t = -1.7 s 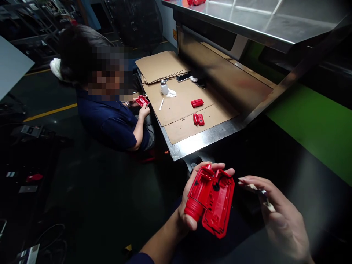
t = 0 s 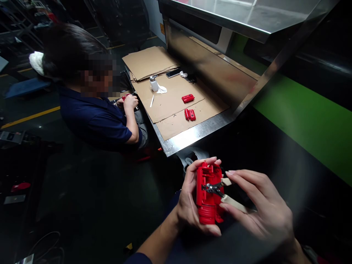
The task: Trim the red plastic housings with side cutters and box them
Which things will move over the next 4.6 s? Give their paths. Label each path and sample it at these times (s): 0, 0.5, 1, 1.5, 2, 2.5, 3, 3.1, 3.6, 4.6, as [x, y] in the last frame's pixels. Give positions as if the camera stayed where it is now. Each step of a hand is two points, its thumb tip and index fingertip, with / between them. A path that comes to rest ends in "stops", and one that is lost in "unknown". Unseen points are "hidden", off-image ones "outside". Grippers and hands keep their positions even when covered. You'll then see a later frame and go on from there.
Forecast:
red plastic housing: [210, 193] [210, 191] [206, 181] [196, 169] [195, 173] [197, 172] [197, 171] [196, 171] [197, 173] [213, 174]
side cutters with cream handles: [221, 192] [220, 191] [260, 161] [231, 183] [206, 183] [205, 182] [204, 181] [203, 181] [205, 182] [236, 201]
left hand: [219, 251]/[205, 162] [217, 244]/[208, 161] [201, 215]/[204, 154] [170, 159]/[204, 148] [172, 158]/[215, 157] [175, 157]/[212, 159] [177, 155]/[213, 159] [176, 155]/[213, 160] [179, 156]/[212, 162] [205, 186]/[211, 154]
right hand: [222, 202]/[230, 175] [222, 199]/[224, 178] [274, 168]/[245, 160] [232, 190]/[235, 164] [221, 183]/[207, 168] [222, 183]/[205, 167] [218, 184]/[205, 166] [218, 183]/[205, 167] [217, 186]/[206, 172] [224, 196]/[220, 200]

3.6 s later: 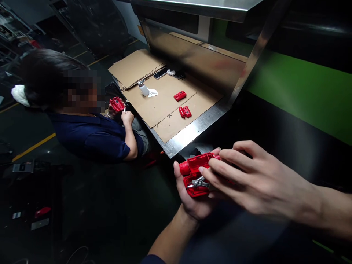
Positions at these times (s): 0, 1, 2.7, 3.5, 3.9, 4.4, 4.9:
red plastic housing: [197, 174] [210, 172] [191, 178] [197, 184] [210, 191] [227, 199] [185, 166]
side cutters with cream handles: [205, 183] [240, 196] [216, 167] [209, 169] [237, 164] [234, 173] [299, 146]
left hand: [176, 160]/[210, 160] [205, 187]/[209, 150] [212, 229]/[171, 165] [226, 197]/[188, 183] unknown
right hand: [217, 185]/[205, 172] [227, 193]/[223, 198] [217, 174]/[211, 153] [209, 176]/[208, 174] [222, 180]/[224, 162] [224, 173]/[221, 174] [305, 145]/[296, 149]

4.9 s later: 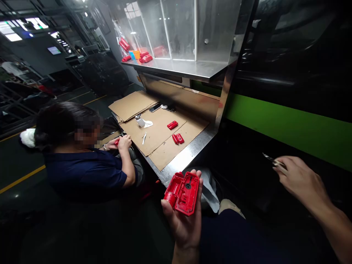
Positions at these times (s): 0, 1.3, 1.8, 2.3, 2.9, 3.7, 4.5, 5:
red plastic housing: [183, 193] hidden [157, 136] stops
red plastic housing: [178, 139] [178, 139] [181, 135] [188, 172] [189, 178] [190, 182] [191, 188] [187, 185]
side cutters with cream handles: [276, 164] hidden hidden [256, 174] [231, 182] [227, 193] [223, 193] [228, 191]

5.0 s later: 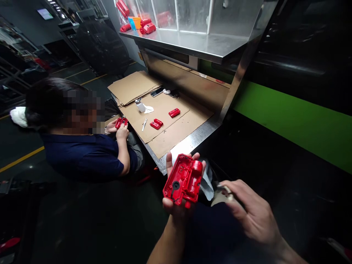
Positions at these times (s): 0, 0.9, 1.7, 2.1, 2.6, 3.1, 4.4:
red plastic housing: [183, 180] [196, 189] [197, 192] [198, 191] [200, 190] [205, 196] [189, 177]
side cutters with cream handles: [226, 193] [211, 180] [208, 183] [208, 183] [211, 185] [225, 170] [253, 154]
left hand: [160, 203]/[169, 156] [199, 230]/[166, 165] [219, 230]/[174, 176] [224, 226]/[174, 181] [218, 211]/[182, 189] [203, 232]/[180, 167] [166, 166]/[189, 154]
right hand: [230, 200]/[221, 183] [211, 185]/[208, 172] [209, 188]/[207, 176] [209, 190]/[206, 179] [210, 189]/[207, 184] [213, 184]/[216, 170] [252, 163]/[248, 153]

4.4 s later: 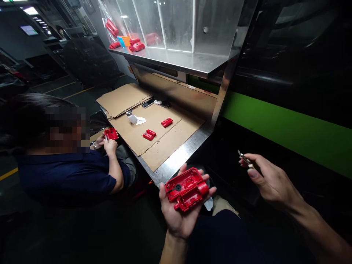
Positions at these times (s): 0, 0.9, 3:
red plastic housing: [187, 191] [190, 212] [175, 208]
side cutters with cream handles: [246, 161] [196, 203] [251, 167]
left hand: [162, 182]/[186, 166] [176, 190]/[198, 187] [144, 201]/[161, 185]
right hand: [247, 171]/[242, 160] [199, 210]/[195, 186] [245, 173]/[250, 170]

